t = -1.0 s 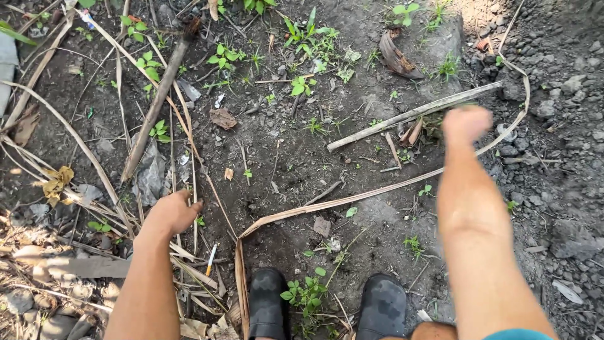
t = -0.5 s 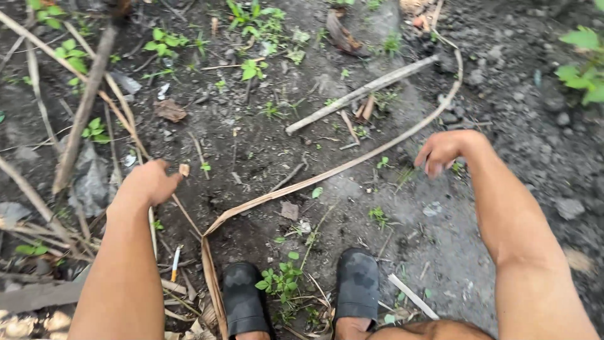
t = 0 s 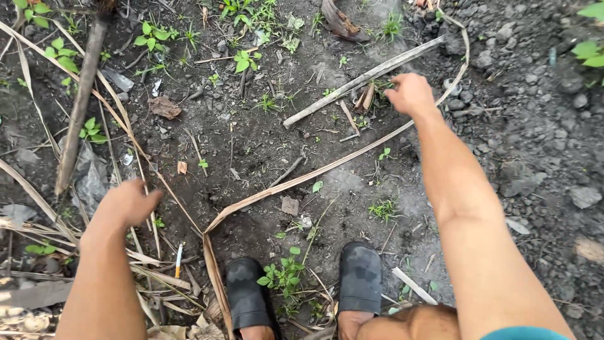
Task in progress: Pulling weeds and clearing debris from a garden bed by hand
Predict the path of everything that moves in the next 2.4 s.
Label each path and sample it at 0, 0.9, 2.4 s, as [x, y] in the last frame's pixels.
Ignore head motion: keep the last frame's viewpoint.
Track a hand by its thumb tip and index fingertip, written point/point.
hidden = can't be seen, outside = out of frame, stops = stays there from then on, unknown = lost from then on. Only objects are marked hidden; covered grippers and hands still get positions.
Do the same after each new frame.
small green weed sprig: [383, 88] [402, 159] [392, 190]
left hand: [157, 192]/[143, 185] [163, 193]/[151, 183] [151, 205]/[138, 197]
right hand: [386, 91]/[391, 80] [401, 166]/[395, 154] [374, 132]/[378, 121]

